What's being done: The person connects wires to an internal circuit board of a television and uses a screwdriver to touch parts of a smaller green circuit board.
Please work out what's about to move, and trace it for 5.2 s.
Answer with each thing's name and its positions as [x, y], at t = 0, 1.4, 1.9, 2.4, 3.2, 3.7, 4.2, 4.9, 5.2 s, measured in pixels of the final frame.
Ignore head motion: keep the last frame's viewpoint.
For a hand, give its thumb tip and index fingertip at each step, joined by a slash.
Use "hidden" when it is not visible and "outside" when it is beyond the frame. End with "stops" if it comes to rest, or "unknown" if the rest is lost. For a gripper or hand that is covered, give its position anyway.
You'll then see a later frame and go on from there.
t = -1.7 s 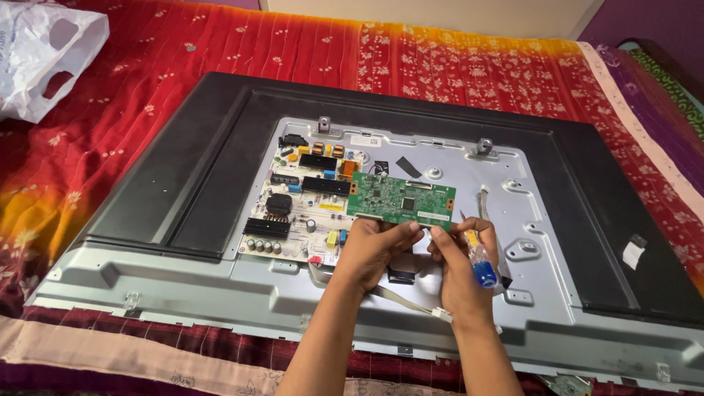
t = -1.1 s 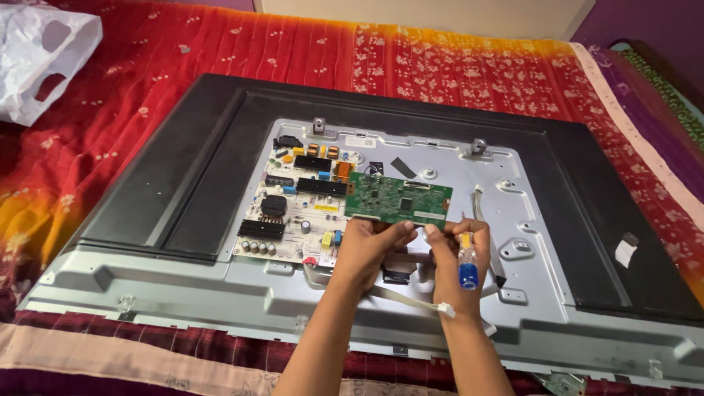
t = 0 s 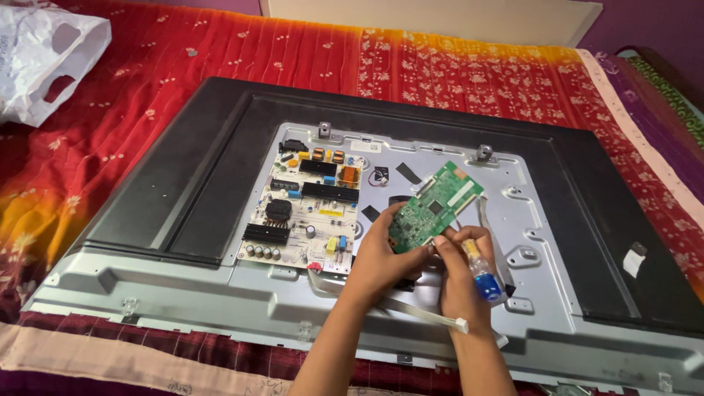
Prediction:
small green circuit board: [433, 208] [442, 205] [436, 207] [425, 195] [430, 195] [429, 195] [420, 191] [414, 191] [439, 163]
blue and yellow tester screwdriver: [481, 271] [488, 269] [487, 269] [484, 265] [472, 268] [471, 270] [492, 273] [499, 188] [515, 179]
left hand: [428, 252]/[408, 208] [412, 231]/[400, 202] [420, 237]/[401, 202] [410, 230]/[393, 203] [409, 230]/[396, 203] [409, 230]/[395, 203] [407, 230]/[390, 203] [408, 233]/[389, 200] [435, 200]/[412, 163]
right hand: [442, 240]/[459, 238] [447, 236]/[464, 236] [461, 230]/[464, 230] [461, 241]/[445, 240] [435, 245]/[448, 240] [434, 243]/[445, 237] [448, 240]/[459, 238] [473, 171]/[478, 166] [503, 175]/[527, 153]

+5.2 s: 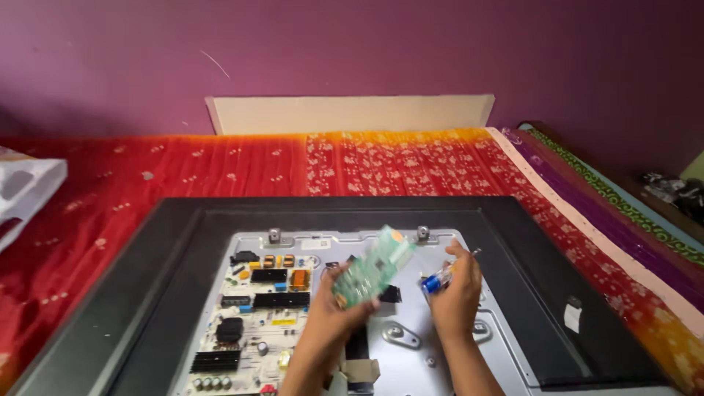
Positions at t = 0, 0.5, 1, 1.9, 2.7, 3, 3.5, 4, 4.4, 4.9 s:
small green circuit board: [374, 268] [381, 262] [390, 269] [423, 278] [424, 281] [421, 286] [422, 287] [421, 292] stops
blue and yellow tester screwdriver: [444, 274] [419, 301] [419, 301] [419, 301] [419, 301] hidden hidden hidden hidden hidden
black flat ribbon cable: [372, 308] [372, 308] [365, 297] [374, 298] [377, 298] stops
left hand: [375, 307]/[351, 270] [375, 290]/[359, 251] [373, 293]/[349, 245] [395, 305]/[384, 270] [394, 304]/[383, 274] [394, 303]/[379, 273] [394, 303]/[378, 279] stops
right hand: [436, 268]/[450, 246] [429, 268]/[435, 238] [389, 290]/[396, 240] [410, 277]/[427, 256] [403, 280]/[426, 261] [404, 276]/[424, 262] [404, 283]/[428, 261] stops

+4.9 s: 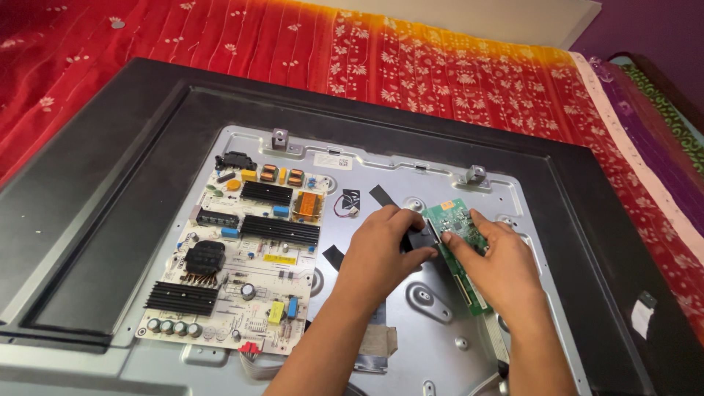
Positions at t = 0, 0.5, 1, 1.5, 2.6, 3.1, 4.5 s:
small green circuit board: [462, 251] [461, 249] [462, 245] [463, 239] [456, 239] [456, 231] [469, 241]
left hand: [432, 256]/[418, 228] [433, 255]/[418, 229] [428, 253]/[420, 229] [418, 233]/[407, 204] [414, 221]/[396, 198] [408, 225]/[403, 197] [409, 225]/[414, 216]
right hand: [445, 237]/[478, 214] [440, 235]/[476, 211] [436, 238]/[466, 209] [436, 235]/[463, 204] [434, 240]/[463, 196] [438, 238]/[470, 192] [443, 232]/[484, 202]

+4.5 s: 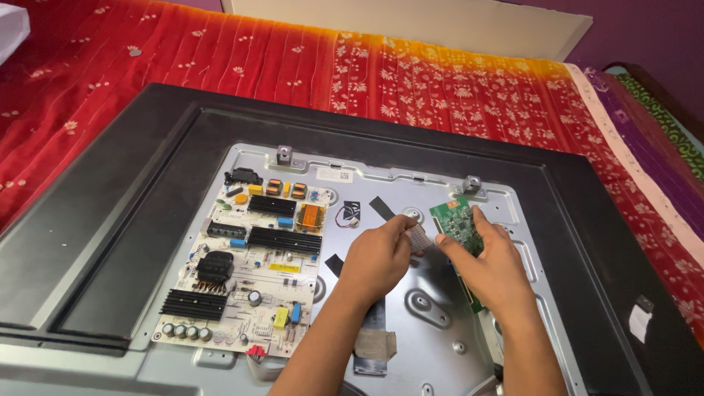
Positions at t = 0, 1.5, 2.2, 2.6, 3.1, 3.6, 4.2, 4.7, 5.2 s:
left hand: [406, 234]/[412, 226] [415, 242]/[408, 232] [415, 241]/[407, 233] [414, 239]/[405, 231] [427, 261]/[416, 242] [426, 265]/[418, 232] [426, 264]/[417, 235] [424, 264]/[420, 224] [426, 258]/[419, 225]
right hand: [439, 241]/[478, 211] [435, 244]/[466, 216] [434, 246]/[465, 217] [436, 246]/[464, 217] [439, 245]/[469, 214] [435, 247]/[469, 216] [440, 244]/[469, 217] [434, 245]/[458, 217] [434, 241]/[451, 211]

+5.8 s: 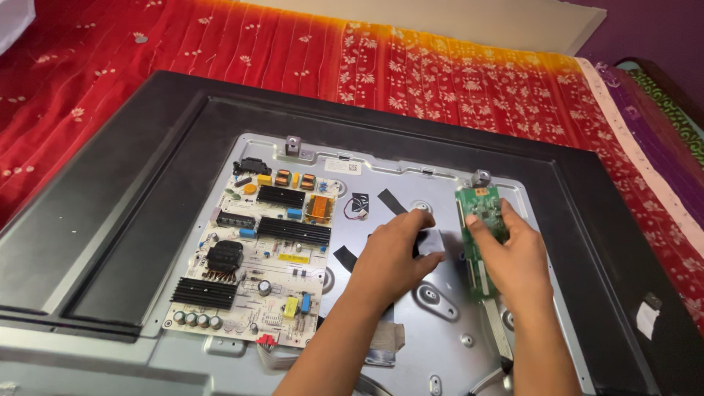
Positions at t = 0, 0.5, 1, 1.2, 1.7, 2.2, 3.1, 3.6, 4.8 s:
small green circuit board: [484, 240] [487, 234] [496, 239] [502, 238] [487, 233] [464, 274] [441, 363] [437, 394] outside
black flat ribbon cable: [420, 244] [402, 250] [395, 252] [381, 255] [381, 251] [424, 253] [380, 262] stops
left hand: [442, 259]/[428, 229] [434, 269]/[425, 247] [434, 272]/[424, 251] [431, 270]/[428, 250] [430, 263]/[426, 239] [436, 263]/[428, 238] [356, 380]/[383, 342] [348, 392]/[357, 372] outside/[343, 391]
right hand: [471, 221]/[496, 202] [476, 212]/[481, 196] [485, 214]/[489, 197] [485, 211]/[493, 193] [458, 233]/[501, 196] [443, 271]/[492, 228] [426, 382]/[485, 318] outside/[512, 372] outside/[395, 378]

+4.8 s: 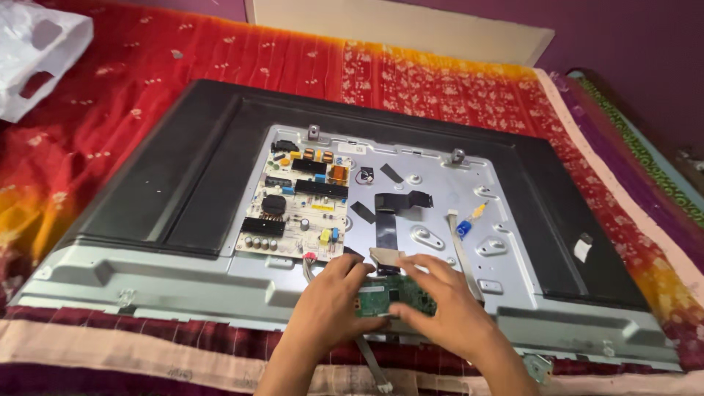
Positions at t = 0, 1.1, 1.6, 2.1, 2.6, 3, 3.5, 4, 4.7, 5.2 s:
small green circuit board: [394, 296] [392, 282] [391, 285] [391, 284] [394, 284] [395, 285] [403, 285] [399, 294] [436, 288] [484, 218]
left hand: [381, 324]/[368, 272] [389, 298]/[371, 267] [390, 301]/[374, 277] [390, 299]/[373, 269] [388, 306]/[373, 257] [385, 308]/[375, 259] [386, 306]/[378, 263] [384, 315]/[376, 266] [391, 321]/[377, 260] [432, 200]/[435, 179]
right hand: [396, 312]/[403, 259] [420, 280]/[399, 263] [412, 278]/[399, 263] [408, 280]/[396, 266] [400, 274]/[397, 266] [396, 273]/[401, 266] [398, 271]/[404, 259] [395, 311]/[403, 264] [432, 313]/[440, 265] [484, 237]/[471, 200]

